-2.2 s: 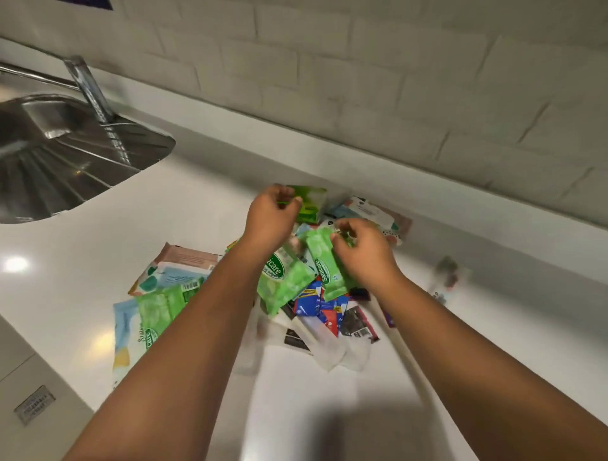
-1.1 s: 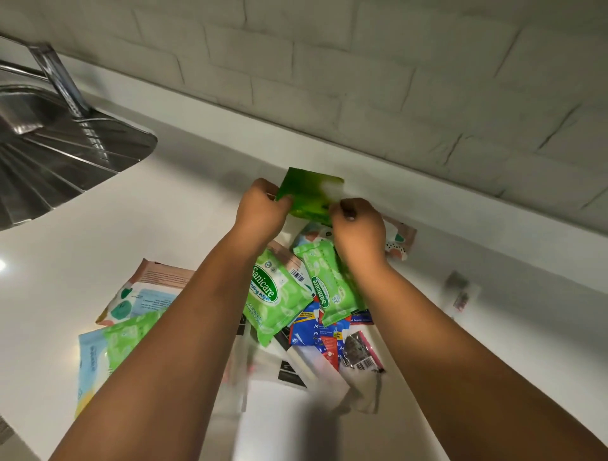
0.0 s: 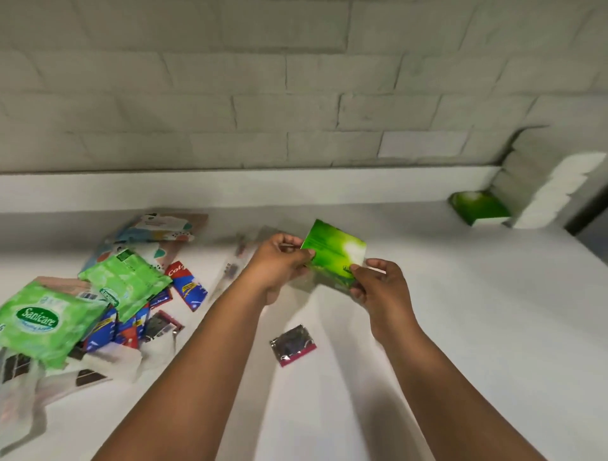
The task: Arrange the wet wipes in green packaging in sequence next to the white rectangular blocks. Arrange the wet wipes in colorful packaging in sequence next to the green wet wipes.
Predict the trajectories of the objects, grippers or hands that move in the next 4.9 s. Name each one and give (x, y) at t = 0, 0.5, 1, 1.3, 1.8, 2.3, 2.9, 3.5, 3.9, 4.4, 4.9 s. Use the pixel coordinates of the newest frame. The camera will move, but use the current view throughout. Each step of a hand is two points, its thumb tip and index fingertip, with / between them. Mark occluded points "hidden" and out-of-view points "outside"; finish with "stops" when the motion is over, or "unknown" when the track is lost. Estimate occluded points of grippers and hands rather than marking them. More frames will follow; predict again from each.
green glossy wipes pack: (333, 253) (464, 259) (493, 225) (483, 212) (475, 206) stops
left hand: (313, 253)/(304, 245) (459, 240)/(448, 234) (517, 232)/(495, 228) (501, 216)/(490, 214) (497, 207)/(487, 204) (483, 205)/(472, 202) (454, 221)/(450, 223) (357, 249)/(356, 248) (238, 275)/(233, 272) (139, 264)/(134, 260) (142, 229)/(140, 221)
right hand: (353, 266)/(365, 261) (506, 270)/(501, 266) (534, 232)/(534, 235) (519, 216)/(521, 219) (505, 228)/(506, 216) (502, 226)/(498, 217) (473, 245)/(473, 235) (377, 264)/(374, 248) (271, 279)/(272, 262) (184, 262)/(186, 247) (185, 237)/(191, 238)

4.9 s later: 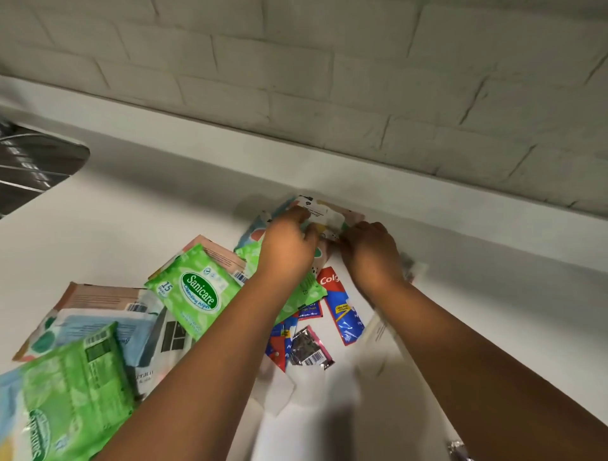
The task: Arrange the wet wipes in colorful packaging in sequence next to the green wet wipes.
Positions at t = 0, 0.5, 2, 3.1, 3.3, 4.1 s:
colorful wet wipes pack: (323, 218) (340, 219) (404, 250) (598, 322) outside outside
left hand: (312, 223)/(307, 211) (336, 236)/(326, 227) (394, 273)/(390, 277) (598, 355)/(596, 314) outside outside
right hand: (342, 240)/(345, 241) (352, 252)/(354, 264) (430, 277)/(439, 289) outside outside outside

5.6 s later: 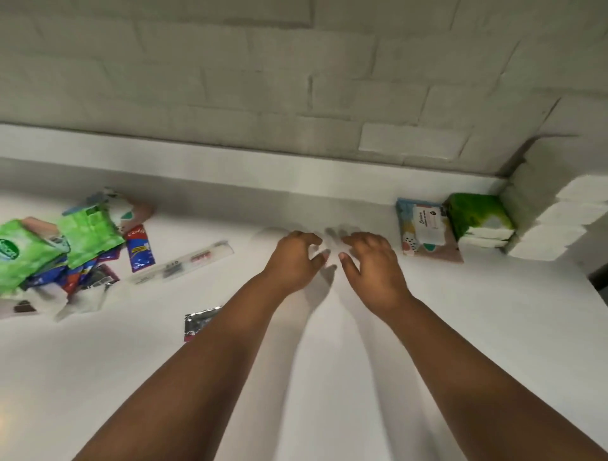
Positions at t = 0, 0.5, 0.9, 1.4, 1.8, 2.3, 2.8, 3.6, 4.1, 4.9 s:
colorful wet wipes pack: (116, 210) (116, 210) (116, 210) (119, 208) (121, 206) (111, 179) (134, 185) (296, 203) (402, 227) (430, 221)
left hand: (329, 252)/(320, 242) (161, 223)/(158, 212) (87, 199)/(87, 194) (98, 201)/(82, 209) (94, 199)/(83, 205) (67, 162)/(71, 165) (100, 159)/(98, 164) (291, 223)/(287, 212) (395, 242)/(389, 231) (424, 230)/(408, 223)
right hand: (343, 254)/(345, 241) (188, 242)/(191, 228) (134, 219)/(142, 211) (143, 204)/(162, 220) (143, 207)/(156, 221) (156, 193)/(147, 191) (152, 185)/(164, 183) (312, 218)/(316, 218) (425, 254)/(423, 245) (455, 242)/(458, 242)

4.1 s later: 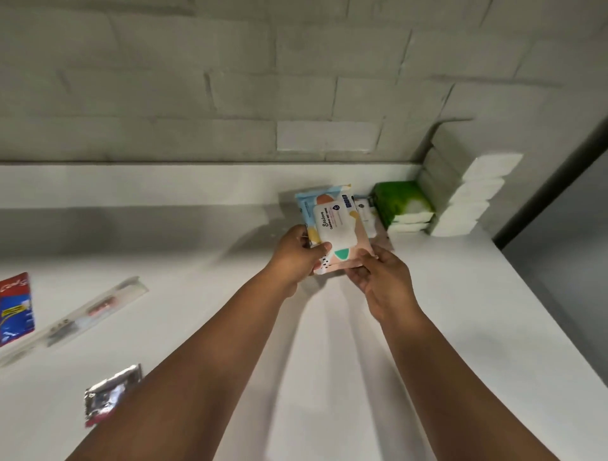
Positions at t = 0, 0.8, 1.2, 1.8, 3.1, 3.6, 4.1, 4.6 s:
colorful wet wipes pack: (333, 228) (356, 218) (355, 218) (356, 220) (363, 213) stops
left hand: (329, 245)/(321, 234) (356, 225)/(341, 220) (359, 207)/(361, 190) (356, 209)/(357, 194) (270, 236)/(260, 219) (112, 260)/(104, 242) outside outside
right hand: (360, 252)/(357, 242) (386, 233)/(388, 232) (369, 238)/(371, 229) (366, 239)/(370, 230) (289, 253)/(293, 237) (120, 278)/(129, 255) outside outside

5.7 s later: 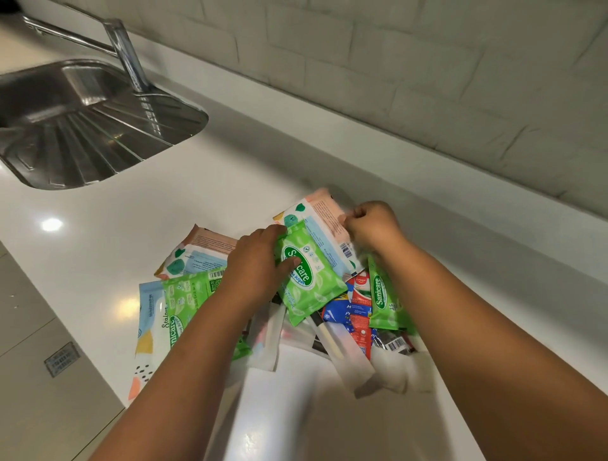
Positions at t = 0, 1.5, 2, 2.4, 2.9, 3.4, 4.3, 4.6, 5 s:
colorful wet wipes pack: (321, 228) (450, 286) outside outside outside outside outside outside outside
left hand: (299, 257)/(284, 226) (447, 275)/(450, 267) outside outside outside outside outside outside outside
right hand: (338, 219)/(342, 224) (503, 311)/(501, 298) outside outside outside outside outside outside outside

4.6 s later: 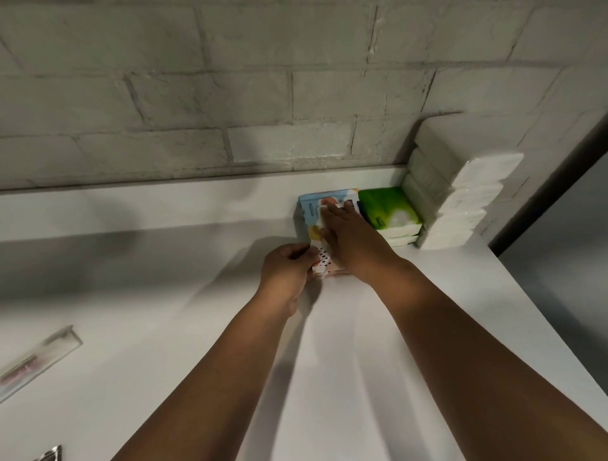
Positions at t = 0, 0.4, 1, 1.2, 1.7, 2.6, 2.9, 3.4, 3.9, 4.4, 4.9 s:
colorful wet wipes pack: (331, 228) (341, 219) stops
colorful wet wipes pack: outside outside outside outside outside outside outside outside outside outside (227, 299)
left hand: (315, 250)/(317, 246) (248, 244)/(251, 248) outside outside outside outside outside outside outside outside (179, 334)/(188, 310)
right hand: (317, 227)/(320, 206) (260, 251)/(266, 215) outside/(12, 291) outside outside outside outside outside outside outside (211, 350)/(208, 338)

